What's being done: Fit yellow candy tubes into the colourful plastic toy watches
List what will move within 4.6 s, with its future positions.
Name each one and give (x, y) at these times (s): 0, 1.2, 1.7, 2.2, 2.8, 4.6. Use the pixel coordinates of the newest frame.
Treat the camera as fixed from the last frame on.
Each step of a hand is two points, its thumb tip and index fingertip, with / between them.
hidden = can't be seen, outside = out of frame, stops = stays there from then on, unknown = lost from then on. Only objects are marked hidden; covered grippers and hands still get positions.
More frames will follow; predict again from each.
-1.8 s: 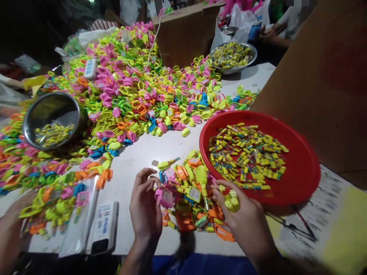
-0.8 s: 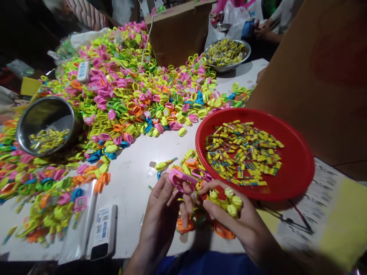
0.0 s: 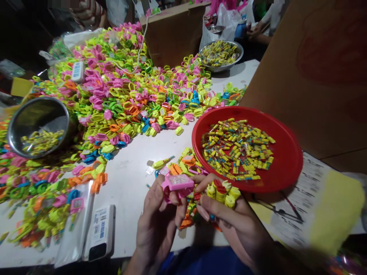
bunch of yellow candy tubes: (222, 194) hidden hidden hidden (254, 192) (225, 199)
yellow toy watch: hidden hidden hidden (182, 152) (198, 165) hidden
left hand: (164, 187)/(167, 187) (194, 159)/(196, 164) (189, 119)/(185, 119) (186, 163)/(189, 164) (191, 188)/(206, 183) (170, 139)/(172, 132)

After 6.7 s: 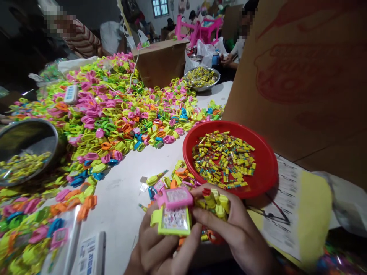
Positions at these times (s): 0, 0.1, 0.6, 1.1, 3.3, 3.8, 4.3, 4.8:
bunch of yellow candy tubes: (214, 203) (211, 200) (214, 192) (213, 213) hidden hidden (205, 183) (216, 191)
yellow toy watch: hidden (172, 214) (163, 186) (171, 194) hidden hidden hidden hidden
blue toy watch: hidden hidden hidden hidden (159, 142) (132, 140) (137, 137) (192, 181)
green toy watch: hidden hidden hidden hidden hidden hidden (129, 147) (182, 208)
right hand: (191, 203)/(191, 187) (189, 199)/(190, 186) (197, 187)/(202, 190) (190, 209)/(184, 204) unknown

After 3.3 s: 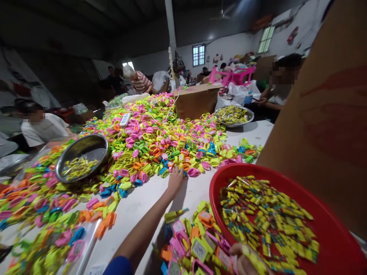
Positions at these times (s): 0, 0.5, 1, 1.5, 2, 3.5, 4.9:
bunch of yellow candy tubes: hidden hidden (245, 255) outside outside outside outside
blue toy watch: (183, 173) (161, 166) (174, 174) (229, 247) (223, 263) (214, 269) (196, 219)
green toy watch: hidden hidden (166, 182) outside (204, 272) outside (203, 240)
left hand: (189, 175)/(185, 168) (162, 165)/(159, 161) (173, 179)/(169, 168) outside/(234, 253) (222, 270)/(216, 237) (198, 262)/(225, 267) (194, 230)/(201, 232)

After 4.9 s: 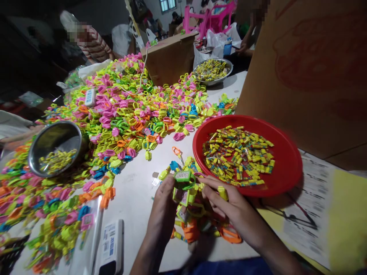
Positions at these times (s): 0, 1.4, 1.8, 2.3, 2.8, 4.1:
bunch of yellow candy tubes: (221, 194) (220, 193) (216, 188) (232, 201) (215, 188) hidden
yellow toy watch: hidden hidden hidden (178, 186) (181, 180) (186, 181)
left hand: (174, 173)/(183, 175) (187, 193)/(199, 184) (191, 196)/(201, 188) (179, 190)/(177, 175) (181, 184)/(176, 165) (189, 204)/(199, 192)
right hand: (203, 184)/(196, 178) (202, 183)/(199, 179) (201, 178)/(197, 180) (218, 185)/(210, 179) (207, 189)/(197, 182) (206, 191)/(197, 178)

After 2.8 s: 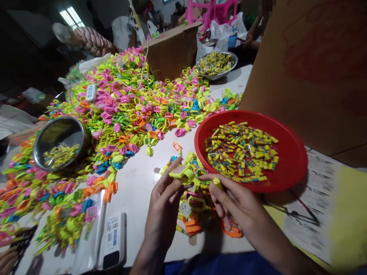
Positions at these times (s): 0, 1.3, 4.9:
left hand: (183, 178)/(178, 160) (190, 198)/(201, 187) unknown
right hand: (210, 184)/(199, 177) (209, 186)/(199, 173) (139, 116)/(141, 113)

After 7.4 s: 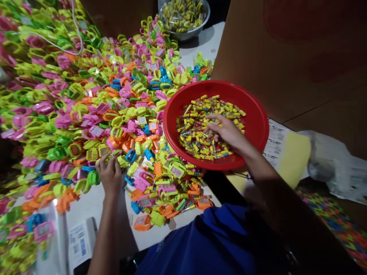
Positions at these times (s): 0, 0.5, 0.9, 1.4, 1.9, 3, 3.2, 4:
handful of yellow candy tubes: hidden (191, 135) (185, 137) (187, 131) (195, 110) (194, 122) stops
right hand: (208, 123)/(205, 121) (185, 137)/(189, 136) (181, 141)/(183, 137) (180, 135)/(184, 136) (192, 114)/(194, 109) (191, 127)/(194, 122) (193, 129)/(193, 124) (187, 121)/(189, 123)

